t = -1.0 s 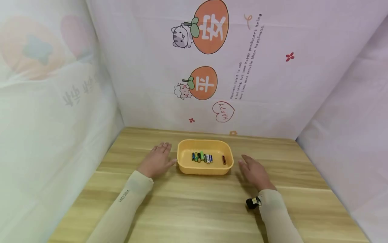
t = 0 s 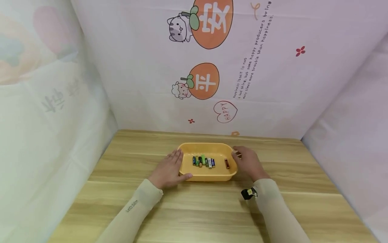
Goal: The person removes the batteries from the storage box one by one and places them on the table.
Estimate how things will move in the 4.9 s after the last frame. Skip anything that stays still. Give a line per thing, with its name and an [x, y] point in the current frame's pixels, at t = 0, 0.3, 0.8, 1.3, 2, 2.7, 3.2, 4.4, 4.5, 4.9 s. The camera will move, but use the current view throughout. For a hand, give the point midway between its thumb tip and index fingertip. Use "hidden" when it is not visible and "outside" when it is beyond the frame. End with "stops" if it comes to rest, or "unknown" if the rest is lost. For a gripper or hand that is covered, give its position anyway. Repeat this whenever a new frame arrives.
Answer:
brown battery: [227, 163] [227, 163] hidden hidden hidden hidden [217, 160] [220, 155] [222, 153] [225, 153]
right hand: [236, 151] [229, 148] [224, 152] [222, 162] [223, 161] [222, 162] [218, 158] [222, 152] [223, 151] [227, 149]

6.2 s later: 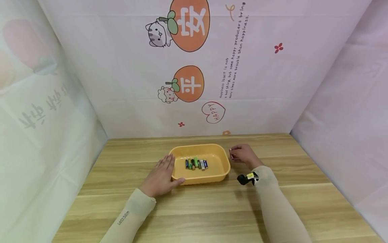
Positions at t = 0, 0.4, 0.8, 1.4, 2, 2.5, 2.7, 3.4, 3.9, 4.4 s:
brown battery: [231, 155] [234, 158] [237, 162] [244, 162] stops
right hand: [234, 151] [237, 153] [240, 157] [246, 159] [249, 160] stops

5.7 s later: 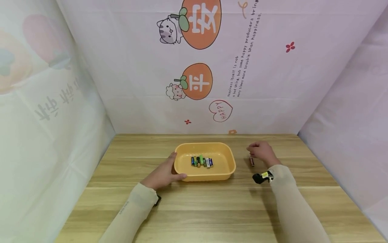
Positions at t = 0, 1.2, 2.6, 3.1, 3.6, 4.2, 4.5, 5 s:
left hand: [184, 162] [178, 156] [189, 164] unknown
right hand: [251, 147] [249, 146] [231, 143] [217, 149] [215, 157] [217, 160] stops

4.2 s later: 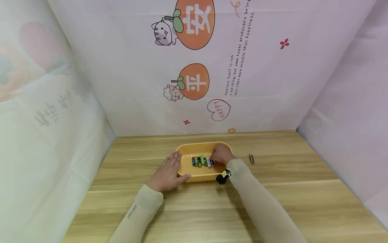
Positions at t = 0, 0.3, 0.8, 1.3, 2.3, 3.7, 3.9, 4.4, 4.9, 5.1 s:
blue and white battery: [212, 162] [212, 163] [214, 162] [216, 160] [216, 155] [232, 149] [236, 150] [245, 152] [255, 155] [257, 156]
right hand: [217, 159] [218, 159] [218, 158] [216, 154] [215, 151] [233, 144] [236, 144] [245, 146] [256, 148] [257, 149]

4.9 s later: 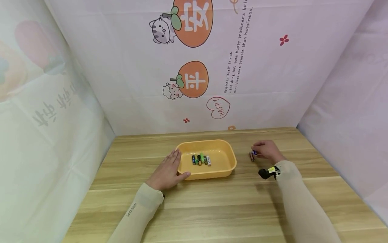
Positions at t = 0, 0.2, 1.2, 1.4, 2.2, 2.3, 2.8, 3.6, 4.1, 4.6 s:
right hand: [256, 146] [257, 147] [257, 151] [257, 151] [258, 152] [258, 152] [260, 151] [253, 142] [241, 138] [233, 137]

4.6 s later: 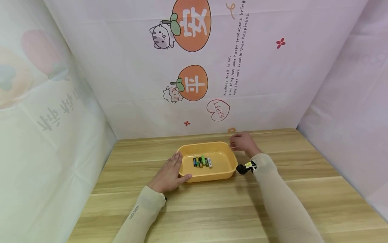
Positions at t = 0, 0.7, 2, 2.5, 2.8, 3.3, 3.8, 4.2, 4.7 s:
right hand: [233, 139] [225, 143] [215, 148] [213, 153] [213, 154] [212, 160] [212, 159] [214, 161] [217, 158]

